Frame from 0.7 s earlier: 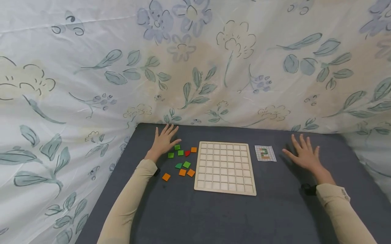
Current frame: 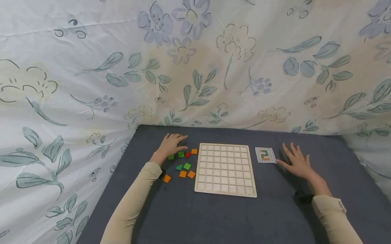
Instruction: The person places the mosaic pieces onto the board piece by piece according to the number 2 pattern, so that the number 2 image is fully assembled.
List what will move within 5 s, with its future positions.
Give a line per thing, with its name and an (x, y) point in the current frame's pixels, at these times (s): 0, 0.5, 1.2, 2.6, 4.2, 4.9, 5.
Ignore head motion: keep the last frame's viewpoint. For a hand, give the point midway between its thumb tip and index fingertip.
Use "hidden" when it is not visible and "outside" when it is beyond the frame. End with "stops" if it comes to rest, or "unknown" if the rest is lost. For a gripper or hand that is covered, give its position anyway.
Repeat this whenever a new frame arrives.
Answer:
orange square tile: (194, 151) (194, 151) (194, 152) (200, 150) (216, 154) stops
left hand: (188, 142) (194, 148) (195, 153) (201, 151) (217, 154) stops

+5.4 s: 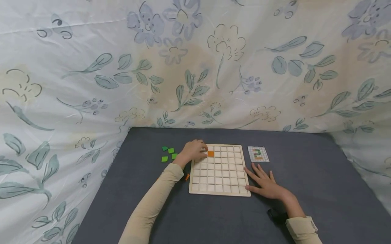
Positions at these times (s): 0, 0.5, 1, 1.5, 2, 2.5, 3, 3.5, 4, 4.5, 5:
light green square tile: (171, 150) (171, 150) hidden hidden hidden (171, 150) (172, 150) (175, 149) (181, 149) (189, 148) (195, 148)
left hand: (209, 154) (202, 153) (194, 152) (185, 151) (177, 150) (173, 151) (173, 152) (176, 150) (183, 150) (190, 149) (197, 150)

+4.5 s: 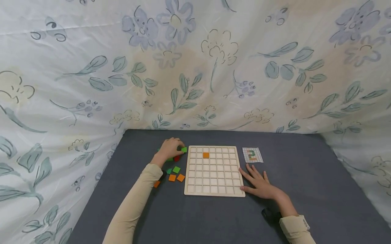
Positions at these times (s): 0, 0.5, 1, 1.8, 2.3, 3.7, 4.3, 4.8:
light green square tile: (184, 150) (190, 150) (197, 151) (207, 153) (211, 155) stops
left hand: (185, 151) (192, 151) (200, 152) (209, 155) (213, 156) (208, 154) (197, 152) (188, 151)

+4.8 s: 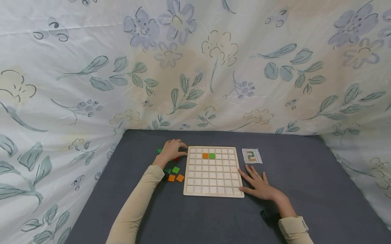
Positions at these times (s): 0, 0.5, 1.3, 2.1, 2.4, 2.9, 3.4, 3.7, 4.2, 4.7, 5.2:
dark green rounded tile: (159, 150) (159, 150) (159, 150) (161, 150) (163, 151) (172, 150) (180, 150) (184, 150) (191, 149) (199, 150) (205, 152)
left hand: (188, 152) (178, 151) (165, 151) (161, 151) (163, 151) (172, 151) (181, 150) (186, 150) (193, 150) (200, 151) (207, 152)

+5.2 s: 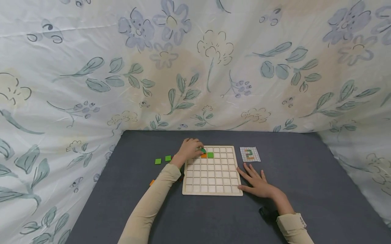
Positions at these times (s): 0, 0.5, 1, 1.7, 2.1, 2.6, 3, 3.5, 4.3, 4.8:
dark green rounded tile: (203, 151) (210, 153) (215, 154) stops
left hand: (205, 152) (212, 153) (217, 155) (219, 157) (216, 156) (208, 154) (201, 152) (192, 152) (178, 153) (169, 155)

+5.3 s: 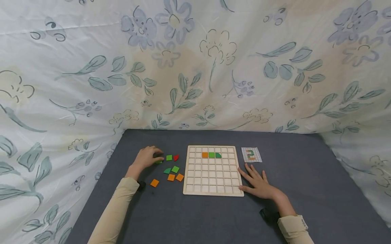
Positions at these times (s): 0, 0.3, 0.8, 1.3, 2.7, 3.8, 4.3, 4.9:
light green square tile: (159, 161) (159, 160) (159, 160) (161, 159) (189, 155) (203, 155) (209, 157) (217, 159)
left hand: (164, 157) (162, 160) (159, 162) (161, 161) (188, 157) (203, 156) (210, 158) (217, 160)

